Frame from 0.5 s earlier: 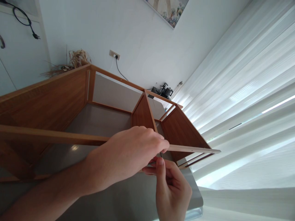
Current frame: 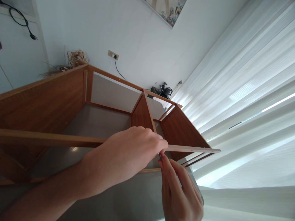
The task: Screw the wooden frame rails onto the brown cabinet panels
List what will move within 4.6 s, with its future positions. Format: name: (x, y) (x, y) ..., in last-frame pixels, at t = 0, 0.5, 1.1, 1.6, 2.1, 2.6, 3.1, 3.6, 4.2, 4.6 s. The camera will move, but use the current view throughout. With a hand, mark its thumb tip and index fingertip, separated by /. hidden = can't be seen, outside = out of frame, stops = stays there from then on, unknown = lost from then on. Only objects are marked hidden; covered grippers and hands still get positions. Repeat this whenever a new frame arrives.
left hand: (153, 149)/(154, 159) (154, 149)/(154, 159) (155, 150)/(151, 158) (156, 146)/(158, 147) (161, 148)/(159, 156) (160, 151)/(158, 158) (157, 149)/(157, 158) (158, 148)/(164, 151) (159, 148)/(160, 154) (158, 148)/(161, 153)
right hand: (168, 168)/(161, 156) (167, 167)/(165, 160) (161, 163)/(158, 161) (163, 162)/(160, 160) (170, 169)/(164, 155) (164, 166)/(163, 162) (160, 164)/(159, 161) (167, 167)/(162, 155) (164, 167)/(163, 162) (162, 163)/(161, 159)

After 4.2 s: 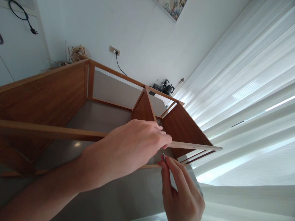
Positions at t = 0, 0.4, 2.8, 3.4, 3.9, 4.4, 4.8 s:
small metal Allen key: (164, 158) (163, 153) (163, 153) (163, 153) (159, 155) (162, 150) (162, 154)
left hand: (160, 144)/(161, 151) (159, 144)/(162, 150) (157, 143)/(160, 151) (159, 144)/(158, 153) (162, 149)/(158, 154) stops
right hand: (165, 163)/(164, 158) (163, 159)/(162, 155) (163, 158)/(163, 156) (159, 156)/(161, 156) (161, 157)/(158, 153) (164, 155)/(163, 158) (162, 157)/(160, 152)

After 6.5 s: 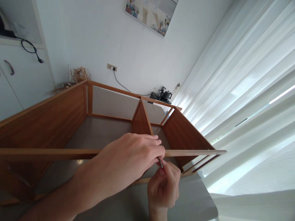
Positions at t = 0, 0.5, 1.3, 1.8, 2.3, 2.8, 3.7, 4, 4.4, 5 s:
small metal Allen key: (161, 164) (168, 171) (159, 165) (159, 166) (159, 166) (160, 166) (159, 167) (174, 170) (164, 170) (161, 167)
right hand: (159, 170)/(162, 164) (164, 174)/(165, 169) (153, 173)/(153, 171) (153, 173)/(154, 171) (161, 168)/(162, 163) (161, 168)/(164, 164) (163, 171)/(162, 169) (176, 174)/(177, 169) (161, 175)/(163, 172) (159, 174)/(161, 171)

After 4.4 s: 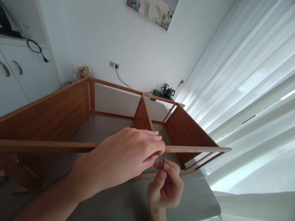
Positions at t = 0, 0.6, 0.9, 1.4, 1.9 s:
small metal Allen key: (165, 165) (162, 162) (170, 170) (175, 152) (177, 155)
left hand: (157, 155)/(151, 162) (155, 154)/(154, 159) (154, 152)/(162, 142) (152, 153)/(160, 149) (147, 149)/(158, 142)
right hand: (162, 170)/(163, 167) (159, 169)/(162, 165) (165, 169)/(169, 162) (159, 156)/(158, 157) (162, 155)/(160, 160)

